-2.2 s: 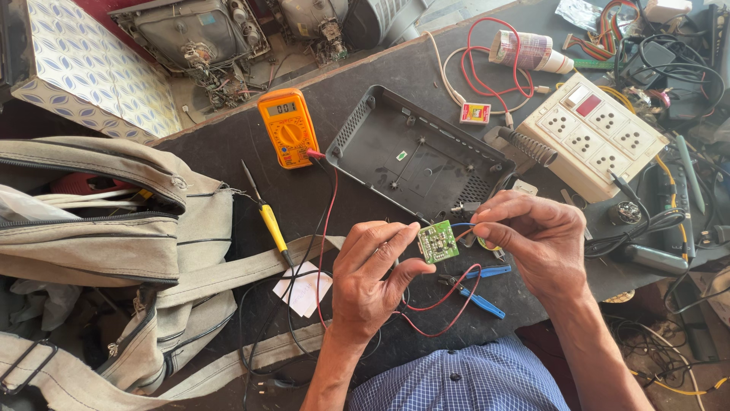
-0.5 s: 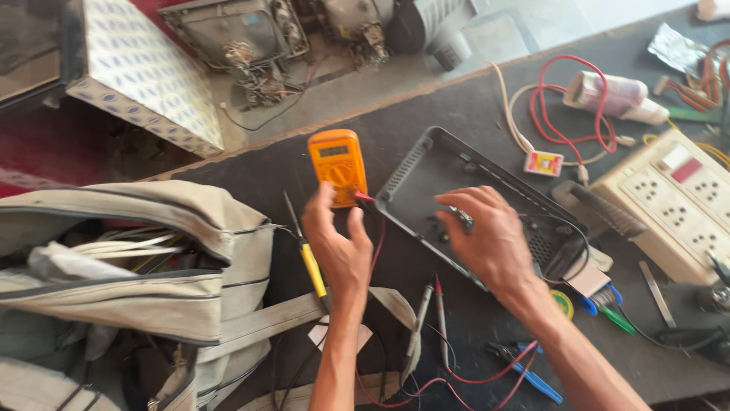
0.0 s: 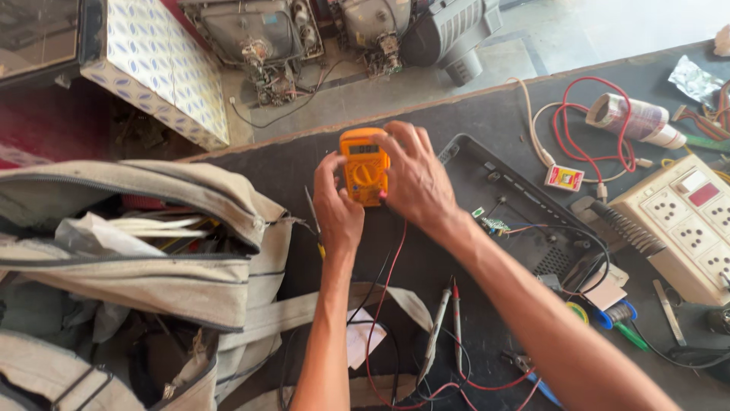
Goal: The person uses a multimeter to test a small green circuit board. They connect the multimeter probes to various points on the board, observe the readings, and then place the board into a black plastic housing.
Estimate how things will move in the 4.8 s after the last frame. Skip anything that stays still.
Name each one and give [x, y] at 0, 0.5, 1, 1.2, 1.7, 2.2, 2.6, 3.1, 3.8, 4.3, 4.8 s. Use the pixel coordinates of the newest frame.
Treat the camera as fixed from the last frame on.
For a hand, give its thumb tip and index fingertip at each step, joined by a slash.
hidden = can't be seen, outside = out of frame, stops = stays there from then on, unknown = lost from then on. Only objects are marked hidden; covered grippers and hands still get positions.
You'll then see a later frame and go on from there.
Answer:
grey probe with black lead: [437, 326] [437, 326] [437, 326] [437, 326] [437, 326] [437, 326] [437, 326] [437, 326] [437, 326] [423, 301] [403, 312]
left hand: [342, 192]/[341, 161] [352, 167]/[343, 141] [364, 173]/[355, 175] [376, 167]/[364, 168] [370, 168]/[371, 168] [368, 172]/[357, 169] [364, 154]/[368, 156] [374, 182]/[372, 171] [414, 279]/[413, 276] [419, 307]/[432, 302] [420, 320]/[423, 306]
right hand: [389, 171]/[379, 141] [364, 175]/[378, 174] [385, 156]/[362, 126] [383, 153]/[362, 126] [384, 155]/[363, 128] [385, 148]/[361, 125] [385, 152]/[364, 125] [389, 148]/[365, 124] [449, 288]/[444, 281] [468, 359]/[449, 326] [468, 345]/[442, 318]

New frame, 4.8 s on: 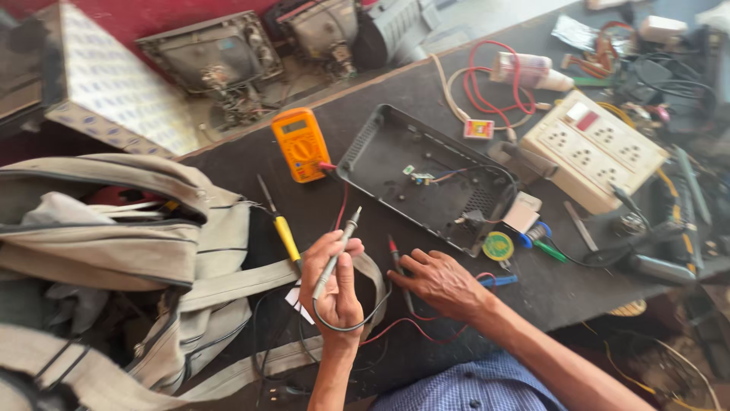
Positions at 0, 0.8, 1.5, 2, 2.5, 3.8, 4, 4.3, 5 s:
grey probe with black lead: [335, 256] [360, 234] [384, 228] [389, 220] [389, 224] [403, 225] [405, 226] [405, 226] [409, 221]
red-tipped probe with red lead: [401, 274] [446, 250] [450, 239] [458, 221] [462, 212] [454, 205] [445, 200] [444, 204] [442, 206]
left hand: [342, 253]/[342, 241] [362, 235]/[369, 224] [386, 230]/[395, 222] [392, 221]/[403, 220] [396, 226]/[402, 222] [415, 228]/[414, 218] [416, 228]/[416, 218] [418, 229]/[417, 219] [420, 224]/[419, 212]
right hand: [418, 288]/[391, 268] [445, 275]/[444, 259] [459, 252]/[447, 234] [472, 231]/[456, 218] [469, 217]/[459, 208] [453, 213]/[447, 200] [444, 210]/[438, 195] [443, 214]/[435, 198] [438, 218]/[434, 200]

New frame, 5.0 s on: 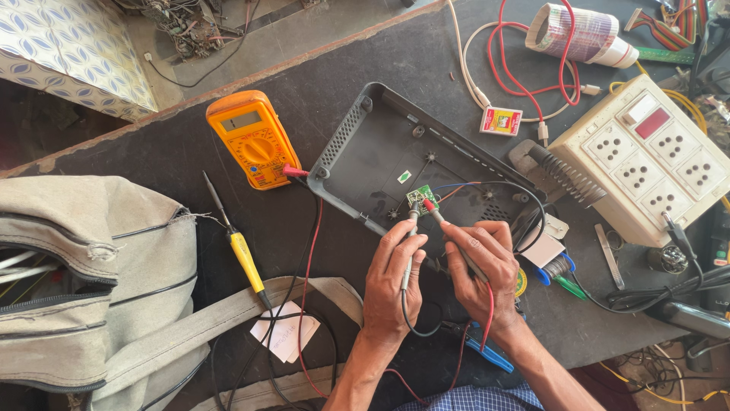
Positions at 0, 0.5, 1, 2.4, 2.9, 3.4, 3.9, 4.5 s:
grey probe with black lead: [409, 249] [413, 249] [414, 250] [405, 263] [410, 260] stops
red-tipped probe with red lead: [455, 240] [455, 240] [456, 240] [468, 249] stops
left hand: [424, 251]/[424, 236] [424, 253]/[426, 237] [424, 254]/[428, 238] [418, 269]/[420, 254] [423, 268]/[425, 253] stops
right hand: [448, 244]/[445, 222] [446, 243]/[443, 221] [444, 244]/[443, 220] [462, 251]/[457, 231] stops

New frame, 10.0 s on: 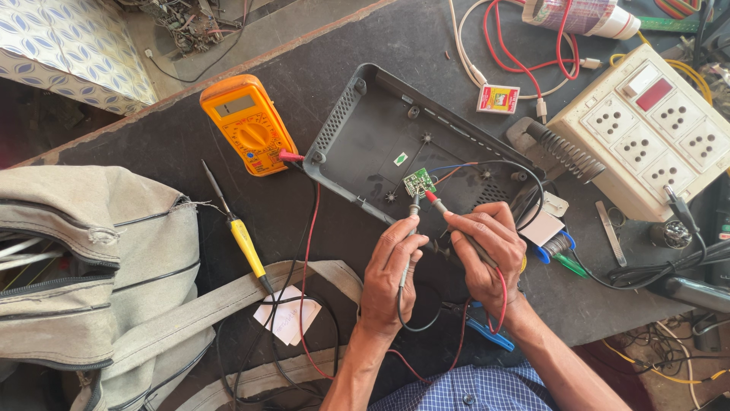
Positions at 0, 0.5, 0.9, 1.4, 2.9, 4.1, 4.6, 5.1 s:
grey probe with black lead: [408, 241] [395, 236] [387, 233] [382, 230] [377, 183] stops
left hand: [421, 249]/[425, 236] [407, 238]/[412, 231] [402, 230]/[408, 223] [398, 227]/[402, 223] [386, 180]/[394, 182] [390, 174]/[399, 177] stops

